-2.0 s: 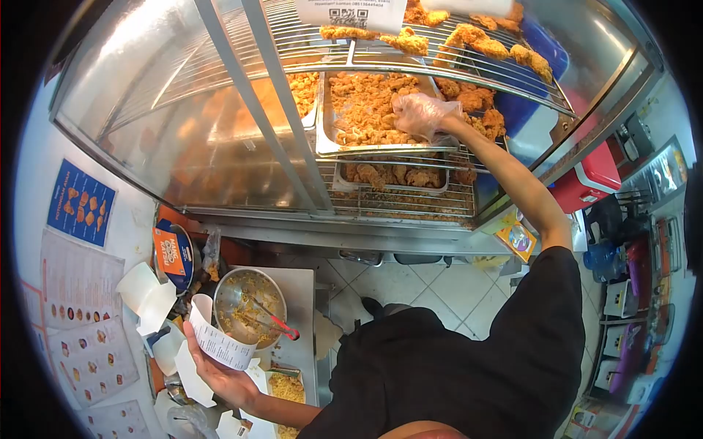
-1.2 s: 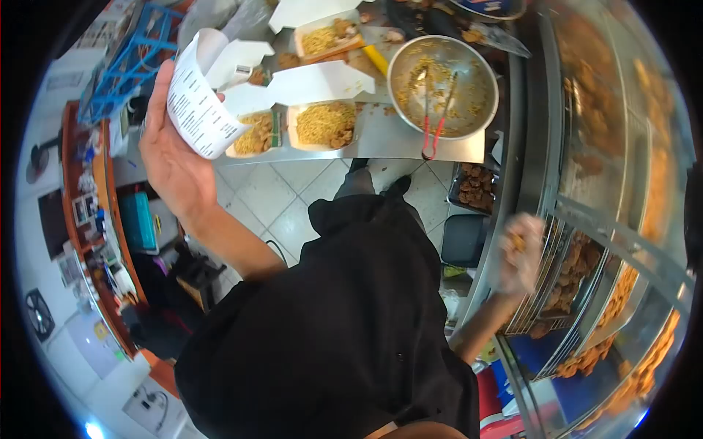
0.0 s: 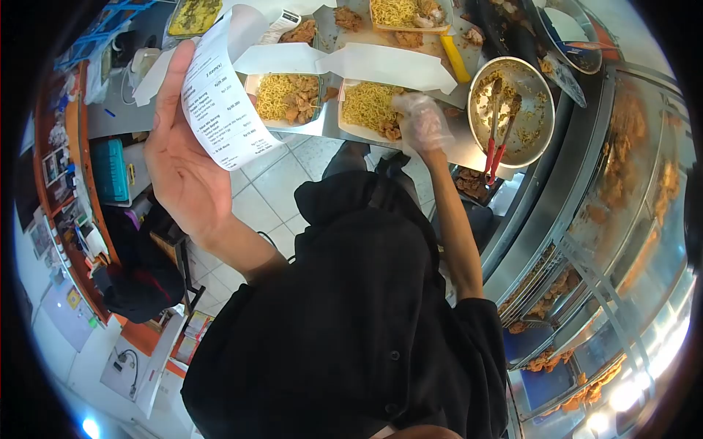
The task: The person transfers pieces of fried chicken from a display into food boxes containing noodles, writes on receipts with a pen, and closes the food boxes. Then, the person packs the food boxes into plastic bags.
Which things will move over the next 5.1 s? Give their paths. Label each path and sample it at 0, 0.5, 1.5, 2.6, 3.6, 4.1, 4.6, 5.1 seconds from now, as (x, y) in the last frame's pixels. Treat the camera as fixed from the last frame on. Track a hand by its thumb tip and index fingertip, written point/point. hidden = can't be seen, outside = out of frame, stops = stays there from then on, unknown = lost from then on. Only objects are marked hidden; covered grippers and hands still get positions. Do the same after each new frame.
long printed receipt: (222, 101) (224, 87) (501, 89) (325, 77) (326, 126) (394, 121) (369, 95) (352, 97)
left hand: (142, 122)/(184, 60) (149, 102)/(189, 48) (474, 17)/outside (225, 46)/outside (295, 105)/(304, 54) (383, 116)/(396, 107) (360, 91)/(358, 81) (337, 95)/(329, 88)
right hand: (416, 112)/(409, 98) (423, 115)/(417, 103) (568, 342)/(566, 343) (568, 335)/(570, 333) (414, 139)/(420, 132) (500, 211)/(498, 206) (506, 207)/(499, 202) (408, 115)/(404, 119)

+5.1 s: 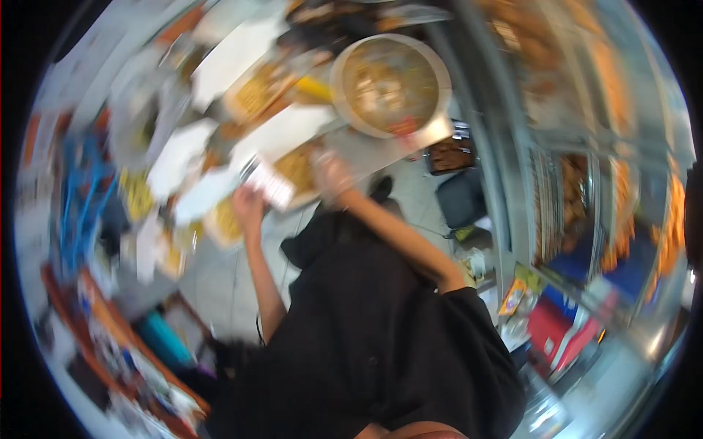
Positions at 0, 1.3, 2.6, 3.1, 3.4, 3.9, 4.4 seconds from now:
long printed receipt: (269, 182) (281, 174) (286, 183) stops
steel mixing bowl: (390, 86) (390, 86) (511, 242) (576, 366) (588, 355) (593, 354) hidden
red-handled tongs: (398, 113) (398, 113) (484, 270) (553, 381) (580, 366) hidden hidden
left hand: (260, 189)/(253, 187) (276, 181)/(266, 178) (276, 114)/(273, 117) (505, 147)/(496, 147) (567, 208)/(559, 205) (541, 210)/(532, 208) (440, 205)/(436, 210)
right hand: (315, 163)/(316, 167) (593, 209)/(598, 201) (519, 281)/(501, 282) (551, 389)/(550, 385) (575, 368)/(576, 368) (581, 369)/(581, 366) (572, 302)/(553, 305)

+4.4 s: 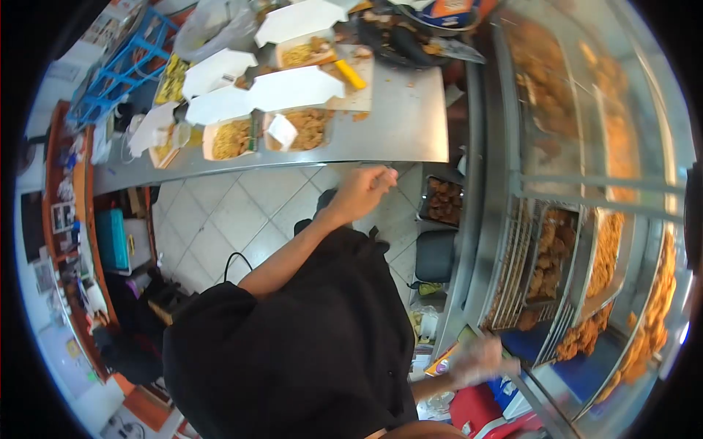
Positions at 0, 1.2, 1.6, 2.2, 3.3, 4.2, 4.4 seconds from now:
short receipt with black header: hidden (155, 138) (155, 138) (117, 170) (118, 162) stops
pink pen: hidden hidden hidden hidden (104, 138) (117, 173) (117, 174)
left hand: (389, 174)/(387, 185) (392, 93)/(384, 78) (191, 120)/(190, 118) (114, 175)/(112, 171) (117, 161)/(113, 155) (116, 169)/(115, 157) (116, 169)/(115, 157)
right hand: (509, 361)/(485, 357) (390, 105)/(389, 105) (432, 88)/(422, 100) (120, 157)/(124, 165) (99, 143)/(99, 141) (115, 166)/(116, 166) (116, 166)/(116, 166)

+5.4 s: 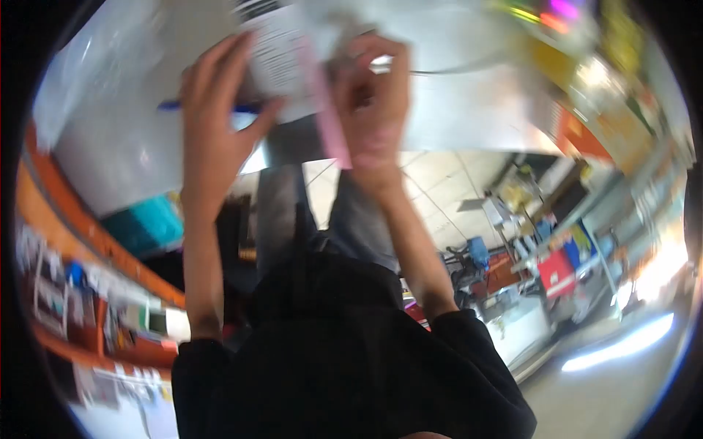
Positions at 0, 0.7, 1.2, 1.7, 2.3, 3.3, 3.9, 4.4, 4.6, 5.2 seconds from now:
short receipt with black header: (279, 57) (261, 40) stops
pink pen: (326, 108) (303, 76) stops
paper food box with noodles: (599, 137) (593, 150) (528, 168) (492, 138) (475, 153) (475, 141) (480, 141) (478, 141) (489, 146) (490, 133)
left hand: (274, 94)/(263, 37) (623, 189)/(624, 179) (521, 260)/(518, 236) (417, 208)/(423, 180) (450, 217)/(435, 174) (488, 116)/(469, 105) (488, 120)/(479, 104) (484, 163)/(505, 123) (481, 184)/(516, 143) (454, 165)/(495, 132)
right hand: (349, 74)/(368, 57) (565, 163)/(562, 158) (552, 161)/(563, 146) (535, 193)/(536, 186) (504, 191)/(507, 171) (520, 122)/(519, 115) (511, 123)/(520, 119) outside unknown

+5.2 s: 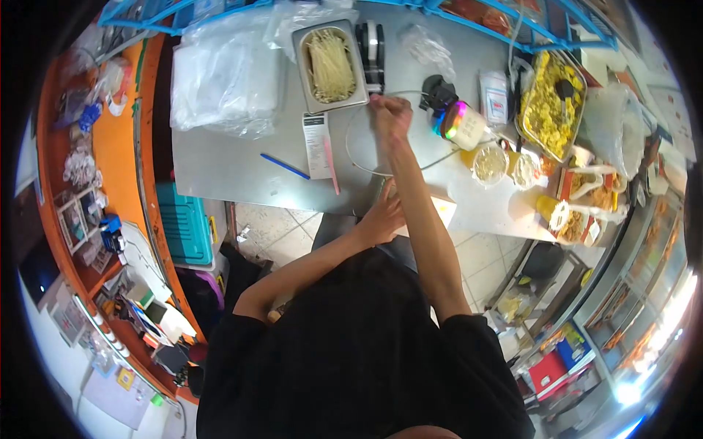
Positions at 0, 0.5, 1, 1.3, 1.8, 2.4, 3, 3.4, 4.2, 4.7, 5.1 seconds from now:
paper food box with noodles: (426, 209) (401, 246) (384, 160) (373, 147) stops
clear plastic carrier bag: hidden hidden hidden (200, 84) (221, 80) (164, 100) (128, 271) (101, 206) (187, 95) (164, 71) (125, 171)
left hand: (403, 226)/(423, 204) (362, 257)/(398, 235) (359, 185)/(389, 151) (264, 95)/(267, 92) (196, 100)/(194, 95) (90, 67)/(89, 66) (93, 249)/(98, 231) (92, 209)/(94, 193) (170, 124)/(173, 128) (124, 111)/(128, 128) (91, 181)/(84, 170)
right hand: (375, 100)/(380, 98) (416, 226)/(433, 216) (449, 148)/(448, 158) (423, 171)/(423, 183) (437, 169)/(438, 184) (440, 174)/(434, 192) (271, 344)/(197, 231) (187, 208)/(183, 209) (189, 150)/(201, 151) (225, 61)/(236, 60) (150, 227)/(160, 199)

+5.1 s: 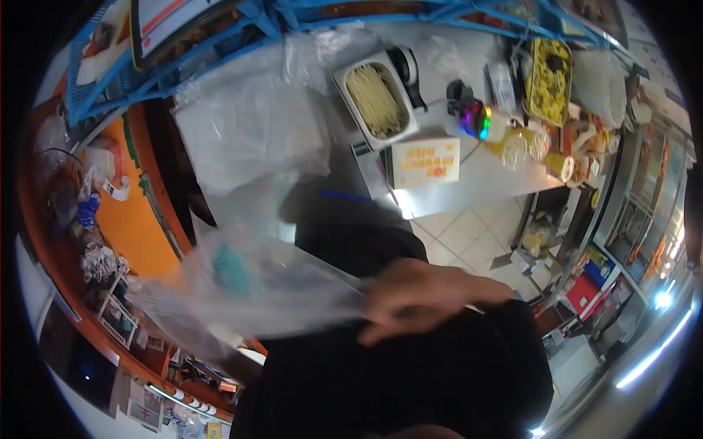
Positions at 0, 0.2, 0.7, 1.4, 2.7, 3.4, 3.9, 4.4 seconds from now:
paper food box with noodles: (426, 162) (426, 162) (426, 162) (345, 257) (254, 193) (261, 219) (274, 222) (284, 219)
clear plastic carrier bag: (253, 288) (265, 314) (310, 297) (307, 236) (229, 241) (234, 257) (241, 257) (256, 252)
left hand: (176, 302)/(155, 293) (202, 306)/(174, 301) (231, 302)/(216, 292) (276, 243)/(282, 225) (270, 290)/(262, 294) (184, 257)/(176, 245) (191, 287)/(190, 271) (205, 278)/(204, 265)
right hand: (374, 330)/(388, 310) (359, 323)/(376, 306) (417, 257)/(423, 220) (375, 270)/(334, 240) (241, 216)/(262, 185) (278, 235)/(267, 218) (284, 245)/(265, 224) (286, 248)/(269, 233)

